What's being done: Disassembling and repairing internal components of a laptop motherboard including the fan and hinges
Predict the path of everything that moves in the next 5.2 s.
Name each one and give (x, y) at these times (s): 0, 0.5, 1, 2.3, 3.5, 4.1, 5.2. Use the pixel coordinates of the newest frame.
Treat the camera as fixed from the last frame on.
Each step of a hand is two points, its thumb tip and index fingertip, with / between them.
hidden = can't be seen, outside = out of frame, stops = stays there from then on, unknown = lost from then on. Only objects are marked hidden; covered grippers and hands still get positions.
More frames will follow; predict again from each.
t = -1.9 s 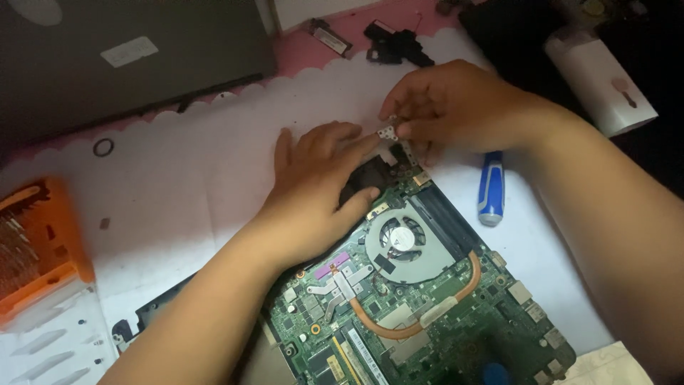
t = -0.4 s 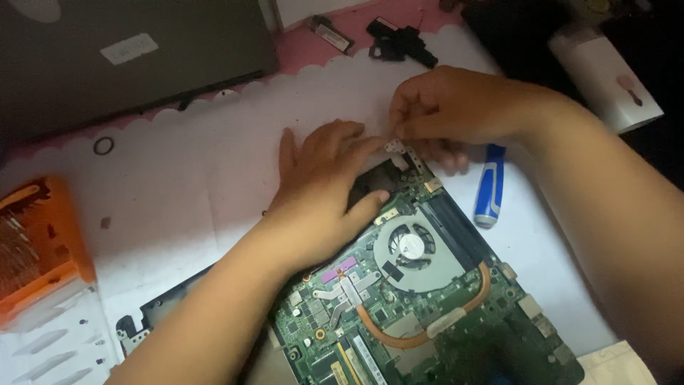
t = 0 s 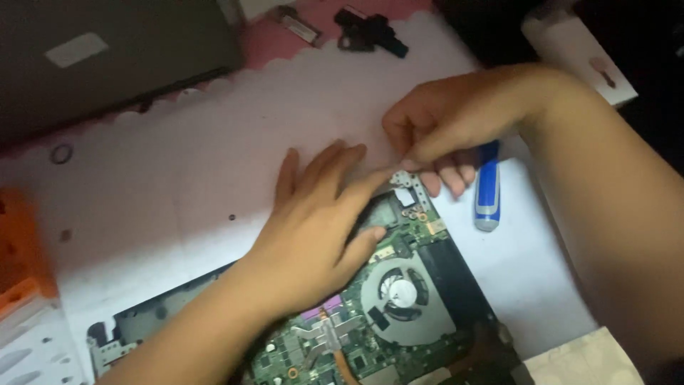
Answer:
silver metal hinge bracket: (413, 183) (422, 177) (421, 178) (424, 182) (433, 174) (420, 174) (420, 174)
blue and grey screwdriver: (487, 182) (487, 182) (487, 182) (487, 182) (490, 183) (407, 78) (460, 120)
left hand: (381, 231)/(390, 171) (384, 225)/(393, 169) (385, 227)/(394, 165) (386, 227)/(388, 170) (380, 234)/(383, 184) (334, 186)/(344, 155) (363, 213)/(366, 191)
right hand: (404, 169)/(411, 168) (411, 160)/(418, 169) (405, 159)/(418, 168) (414, 165)/(447, 175) (443, 141)/(461, 146) (432, 100)/(435, 84) (399, 32)/(433, 28)

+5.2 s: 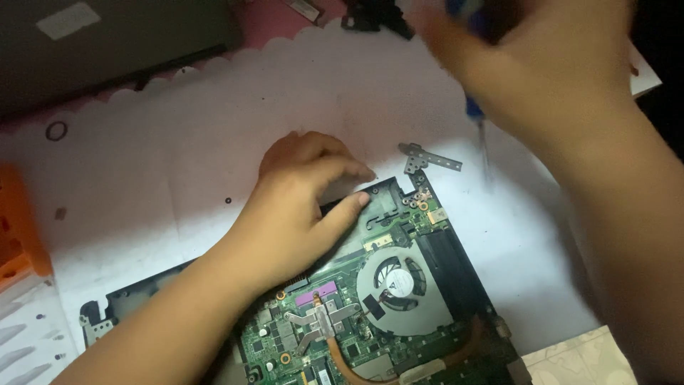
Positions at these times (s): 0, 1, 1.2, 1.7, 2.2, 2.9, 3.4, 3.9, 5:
silver metal hinge bracket: (425, 159) (416, 148) (414, 145) (399, 164) (395, 156) (402, 151) (409, 157) (407, 155) (398, 176)
blue and grey screwdriver: (472, 102) (503, 152) (508, 161) stops
right hand: (412, 6)/(448, 3) (427, 142)/(422, 140) (402, 117)/(401, 123) (391, 134)/(389, 141) (390, 122)/(389, 131) (402, 115)/(384, 124) (418, 123)/(403, 134) (424, 119)/(400, 132) (387, 160)/(383, 164)

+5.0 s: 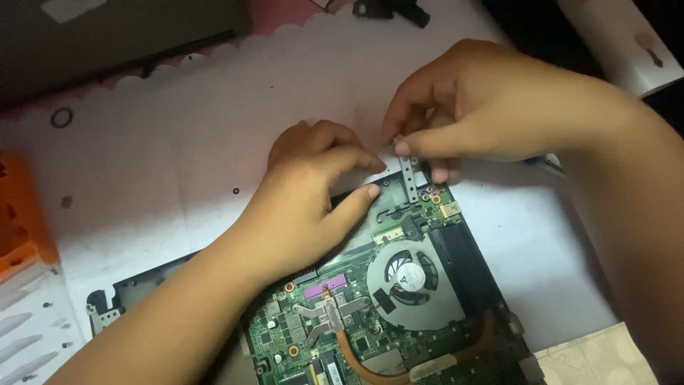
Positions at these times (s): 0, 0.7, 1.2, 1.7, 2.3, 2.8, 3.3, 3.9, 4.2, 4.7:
silver metal hinge bracket: (407, 169) (406, 171) (404, 168) (404, 167) (405, 166) (394, 113) stops
blue and grey screwdriver: (532, 160) (532, 160) (532, 160) (532, 160) (532, 160) (532, 160) (532, 160) (524, 149) (549, 99) (571, 39)
left hand: (377, 189)/(383, 168) (378, 190)/(384, 168) (378, 189)/(385, 167) (378, 188)/(384, 167) (376, 188)/(380, 167) (372, 184)/(374, 147) (373, 189)/(376, 145) (370, 180)/(381, 164) (374, 165)/(369, 125) (377, 164)/(383, 123)
right hand: (396, 152)/(392, 156) (398, 156)/(390, 156) (413, 138)/(377, 149) (431, 135)/(382, 149) (413, 142)/(390, 151) (403, 76)/(390, 74) (438, 135)/(494, 122) (442, 132)/(487, 109) (505, 22)/(510, 40) outside

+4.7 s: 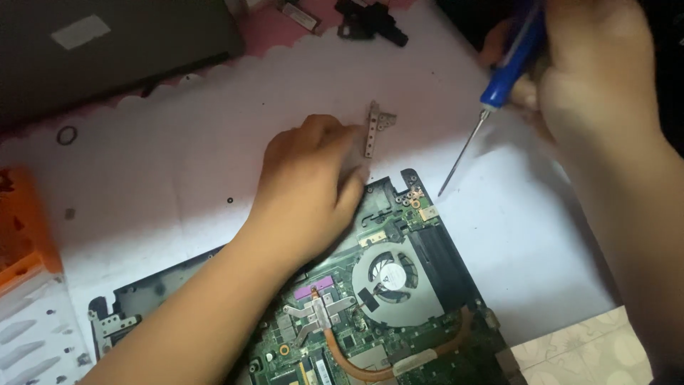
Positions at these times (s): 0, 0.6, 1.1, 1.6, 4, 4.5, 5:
blue and grey screwdriver: (511, 64) (515, 87) (506, 109) (484, 141) (491, 129) (493, 123) (498, 120)
right hand: outside/(522, 3) (597, 30)/(517, 35) (545, 95)/(513, 31) (550, 125)/(521, 77) (549, 134)/(526, 53) (523, 119)/(491, 77) (561, 102)/(542, 27)

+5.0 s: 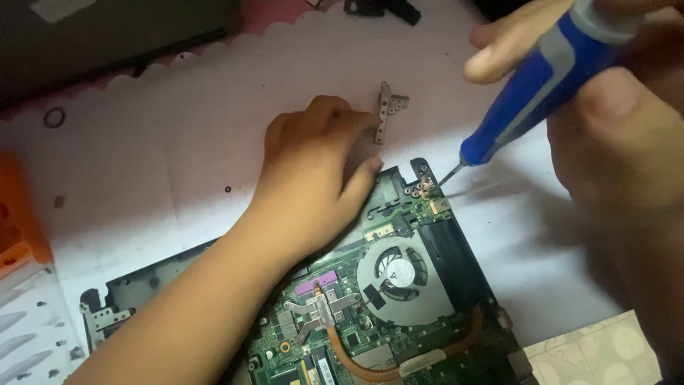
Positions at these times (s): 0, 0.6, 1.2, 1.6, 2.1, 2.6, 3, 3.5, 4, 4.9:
blue and grey screwdriver: (524, 105) (544, 105) (520, 109) (501, 88) (487, 88) (500, 79) (487, 74) (492, 74) (519, 48) (498, 48)
left hand: (374, 163)/(374, 124) (376, 164)/(375, 122) (377, 162)/(377, 125) (374, 164)/(377, 124) (377, 167)/(377, 125) (376, 165)/(376, 122) (377, 166)/(377, 123) (376, 164)/(376, 123) (414, 200)/(415, 166) (433, 196)/(422, 188)
right hand: (596, 85)/outside (595, 109)/(554, 37) (474, 166)/(490, 41) (541, 103)/(505, 4) (513, 97)/outside (479, 96)/(477, 49) (464, 108)/outside (469, 110)/(473, 34) (528, 51)/(526, 13) (493, 52)/(496, 33)

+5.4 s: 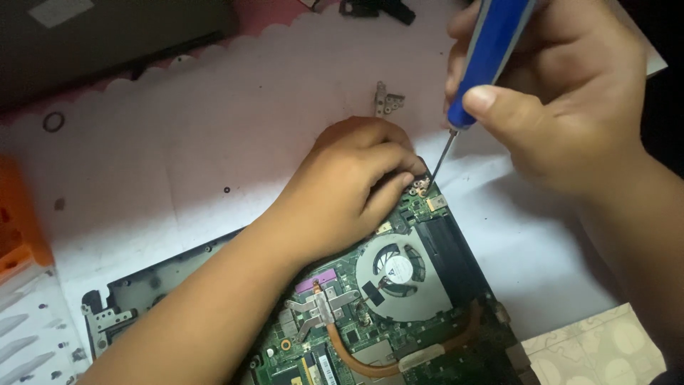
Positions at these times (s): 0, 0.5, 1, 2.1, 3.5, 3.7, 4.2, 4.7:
silver metal hinge bracket: (384, 103) (384, 103) (384, 103) (384, 103) (384, 103) (372, 103) (403, 73) (435, 121)
blue and grey screwdriver: (483, 64) (474, 77) (501, 76) (512, 64) (461, 107) (520, 184) stops
left hand: (409, 177)/(421, 173) (415, 188)/(425, 182) (407, 188)/(425, 184) (420, 191)/(424, 185) (319, 134)/(341, 90) (341, 129)/(347, 125) (353, 119)/(350, 112) (429, 180)/(403, 162)
right hand: (466, 96)/(468, 27) (452, 125)/outside (539, 56)/(514, 5) (563, 11)/outside (436, 116)/(431, 46) (421, 124)/(406, 60) (428, 80)/(425, 30) (432, 121)/(412, 98)

